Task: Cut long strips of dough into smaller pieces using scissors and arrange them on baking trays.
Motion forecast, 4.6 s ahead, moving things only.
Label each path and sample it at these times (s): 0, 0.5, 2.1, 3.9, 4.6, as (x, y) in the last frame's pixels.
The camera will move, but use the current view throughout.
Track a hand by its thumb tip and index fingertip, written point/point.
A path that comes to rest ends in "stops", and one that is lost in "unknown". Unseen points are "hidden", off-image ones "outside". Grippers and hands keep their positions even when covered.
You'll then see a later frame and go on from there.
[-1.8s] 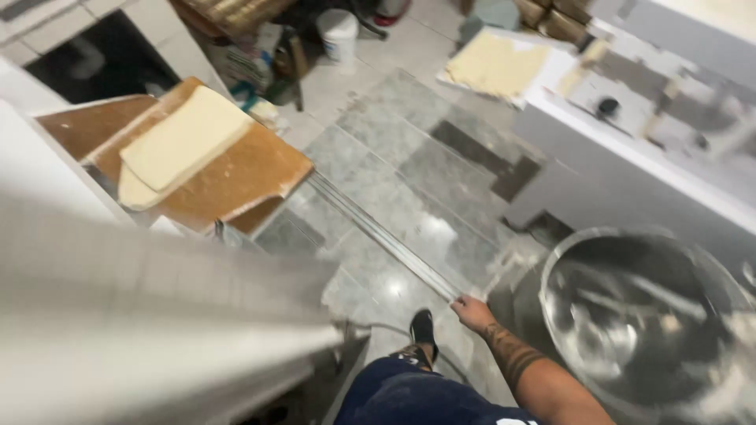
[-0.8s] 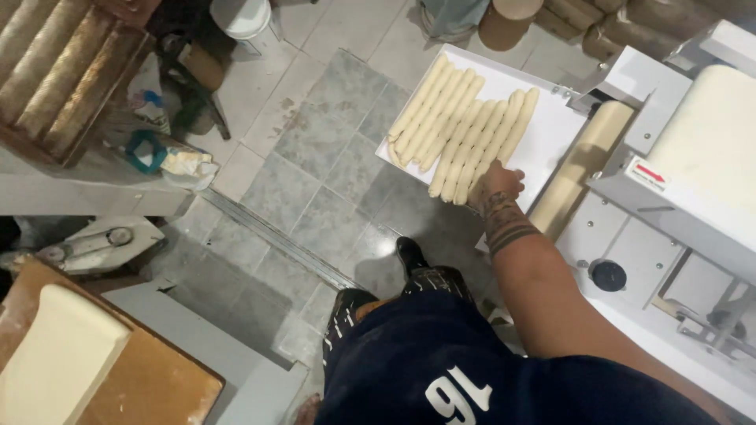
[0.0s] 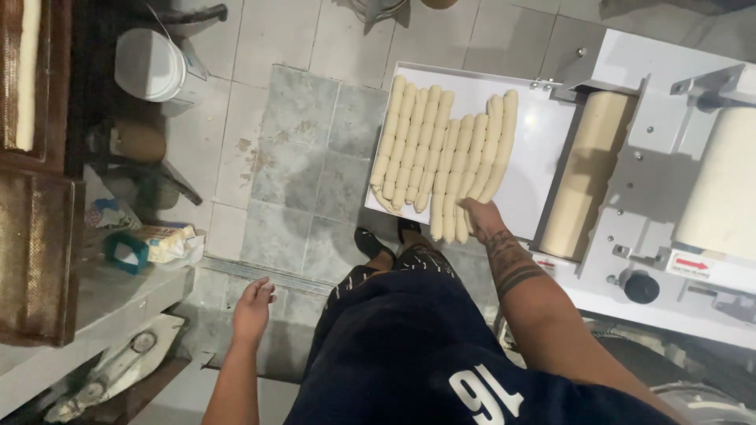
long dough strip: (463, 177) (458, 180) outside outside outside
long dough strip: (476, 169) (472, 178) outside outside outside
long dough strip: (490, 151) (488, 166) outside outside outside
long dough strip: (504, 148) (502, 154) outside outside outside
left hand: (268, 289)/(269, 282) (290, 288)/(288, 282) (157, 313)/(165, 310) unknown
right hand: (459, 200)/(470, 198) (477, 201)/(474, 192) outside (10, 217)/(24, 208) outside/(18, 217)

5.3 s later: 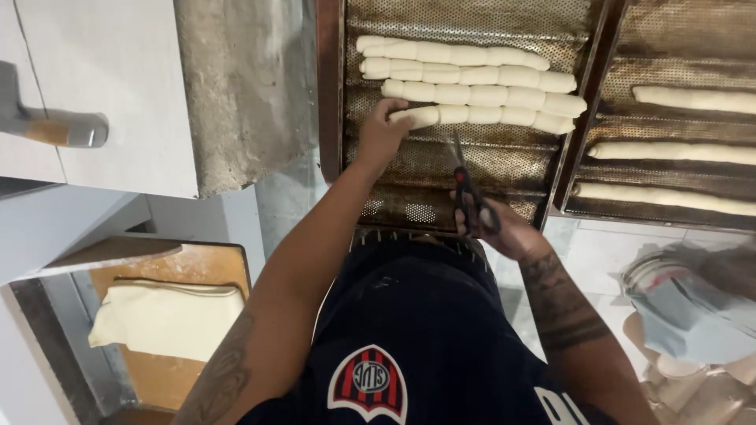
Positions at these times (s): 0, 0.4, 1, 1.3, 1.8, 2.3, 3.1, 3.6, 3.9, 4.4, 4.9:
blue-handled scissors: (465, 189) (447, 159) (491, 194) (490, 164) (532, 207) (529, 169) (463, 162) (451, 146) (480, 158) (496, 142) (536, 161)
long dough strip: (482, 117) (484, 117) (509, 118) (503, 119) (516, 120) (518, 131) hidden hidden hidden hidden hidden
long dough strip: (482, 96) (482, 96) (482, 96) (482, 96) (482, 96) (482, 96) (488, 95) (495, 93) (493, 95) (529, 95) (542, 98)
short dough piece: hidden hidden hidden hidden hidden hidden hidden hidden hidden (417, 119) (399, 120)
left hand: (411, 121)/(403, 109) (413, 134)/(412, 125) (455, 135)/(444, 130) (455, 150)/(450, 129) (490, 136)/(470, 119) (496, 163)/(479, 158) (405, 116)/(392, 111) (376, 132)/(366, 112) (436, 111)/(424, 92) (413, 142)/(407, 120) (499, 113)/(499, 93)
right hand: (472, 211)/(459, 201) (460, 169)/(439, 176) (495, 206)/(479, 201) (495, 178)/(483, 178) (533, 222)/(519, 214) (538, 180)/(518, 176) (471, 173)/(455, 186) (448, 170)/(451, 176) (481, 169)/(469, 176) (495, 166)/(495, 169) (547, 175)/(515, 179)

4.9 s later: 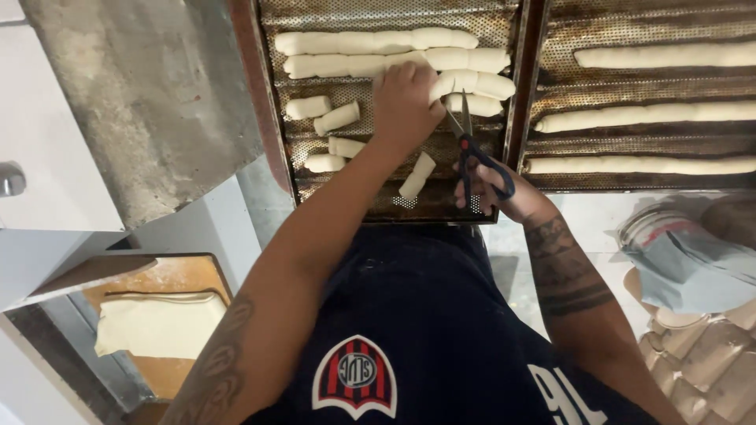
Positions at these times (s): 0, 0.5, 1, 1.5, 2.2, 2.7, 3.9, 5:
blue-handled scissors: (470, 150) (467, 147) (397, 154) (346, 125) (399, 119) (449, 138) (334, 104) (384, 102)
long dough strip: (470, 83) (462, 96) hidden hidden hidden hidden hidden hidden
long dough strip: (397, 63) (397, 63) (399, 63) (389, 64) (426, 66) (452, 66) hidden hidden
long dough strip: (377, 41) (377, 41) (377, 41) (377, 41) (377, 41) (377, 41) (363, 46) (398, 44)
left hand: (432, 101)/(429, 80) (427, 150)/(425, 133) (320, 76)/(294, 65) (322, 122)/(302, 116) (363, 111)/(362, 96) (390, 80)/(402, 68) (307, 69)/(301, 52) (330, 54)/(336, 29)
right hand: (477, 166)/(455, 168) (469, 169)/(465, 176) (402, 175)/(391, 173) (350, 139)/(354, 149) (398, 135)/(400, 144) (449, 153)/(433, 158) (337, 113)/(329, 135) (376, 123)/(387, 137)

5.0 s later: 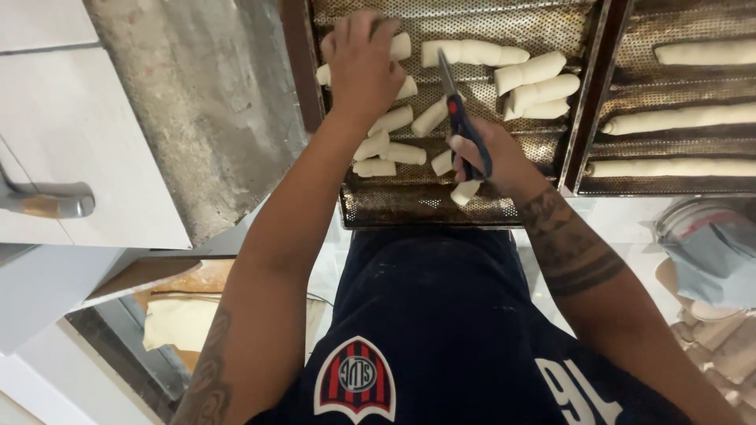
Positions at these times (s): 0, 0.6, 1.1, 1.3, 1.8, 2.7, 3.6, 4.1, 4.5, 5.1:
blue-handled scissors: (457, 116) (482, 110) (538, 153) (507, 112) outside outside stops
perforated baking tray: (451, 112) (451, 112) (452, 107) (446, 115) (434, 101) (440, 109) (474, 106) (485, 101) stops
short dough piece: (465, 191) (465, 191) (465, 191) (465, 191) (465, 191) (476, 186) outside outside stops
short dough piece: hidden hidden (380, 165) (375, 185) (329, 221) (343, 221) (569, 215) (660, 161) outside outside
left hand: (388, 59)/(398, 34) (436, 84)/(445, 68) (390, 171)/(388, 150) (395, 187)/(385, 171) (349, 219)/(343, 207) (362, 216)/(351, 204) (578, 210)/(565, 189) (639, 158)/(644, 126) (570, 173)/(564, 155) (536, 120)/(517, 103)
right hand: (448, 139)/(454, 150) (467, 133)/(470, 143) (548, 185)/(560, 160) (523, 146)/(536, 122) (411, 26)/(418, 4) (477, 192)/(478, 171) outside (694, 119)/(618, 154) outside (588, 81)/(595, 67)

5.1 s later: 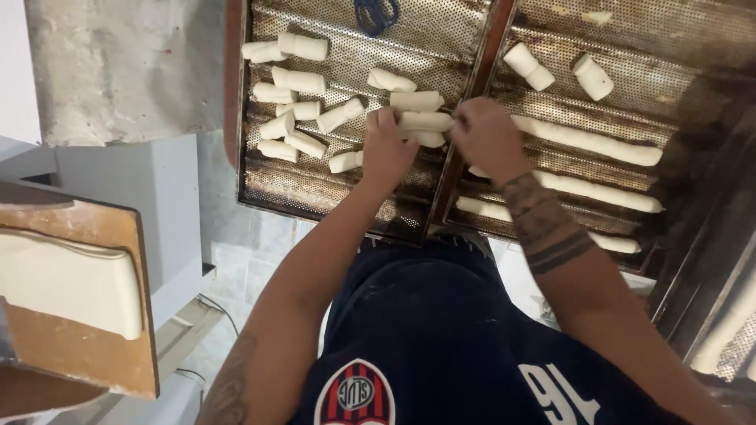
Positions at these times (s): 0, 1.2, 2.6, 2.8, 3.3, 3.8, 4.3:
short dough piece: (425, 122) (646, 78) (656, 83) stops
short dough piece: (416, 100) (414, 168) (702, 82) (705, 87) (714, 99) stops
short dough piece: (426, 138) (426, 138) (426, 138) (426, 138) (402, 112) (559, 2) outside
short dough piece: (391, 80) (391, 80) (391, 80) (391, 80) (404, 93) (367, 116) (435, 121)
left hand: (411, 140)/(397, 120) (408, 177)/(412, 158) (418, 176)/(422, 171) (412, 161)/(413, 156) (385, 99)/(403, 79) (371, 128)/(370, 109) (435, 128)/(429, 107)
right hand: (454, 122)/(461, 113) (641, 94)/(658, 75) (692, 96)/(728, 78) (686, 93)/(729, 76) (393, 131)/(413, 117) (555, 20)/(565, 9) (451, 100)/(451, 74)

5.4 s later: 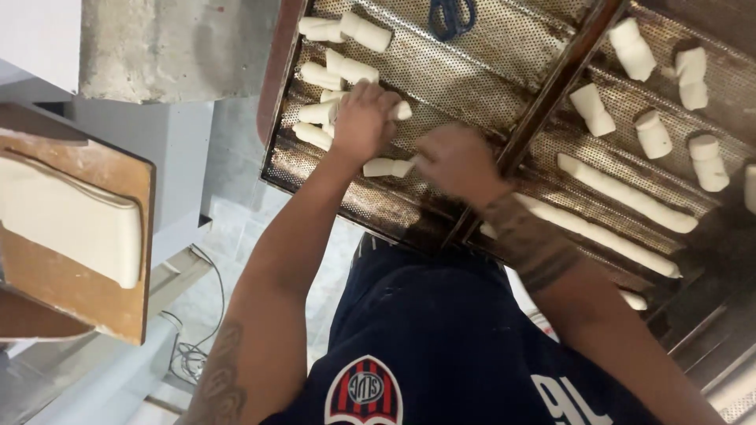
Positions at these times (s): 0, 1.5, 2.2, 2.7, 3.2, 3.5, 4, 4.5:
short dough piece: (389, 168) outside stops
short dough piece: (396, 111) (677, 134) hidden hidden hidden outside stops
short dough piece: (345, 99) (345, 99) (345, 99) (338, 98) (503, 110) (693, 21) outside outside
small bunch of dough pieces: (314, 124) (314, 124) (321, 118) (344, 126) (352, 124) (336, 124) (512, 118) (564, 141)
left hand: (387, 118)/(395, 98) (565, 175)/(554, 156) (360, 151)/(349, 120) (341, 146)/(340, 100) (339, 139)/(347, 105) (344, 132)/(325, 103) (546, 134)/(523, 87) (565, 136)/(565, 111)
right hand: (421, 145)/(428, 147) (668, 144)/(674, 145) (725, 113)/(708, 138) (347, 90)/(355, 55) (508, 120)/(508, 102) (679, 40)/(710, 19) (588, 91)/(585, 97) (643, 90)/(632, 61)

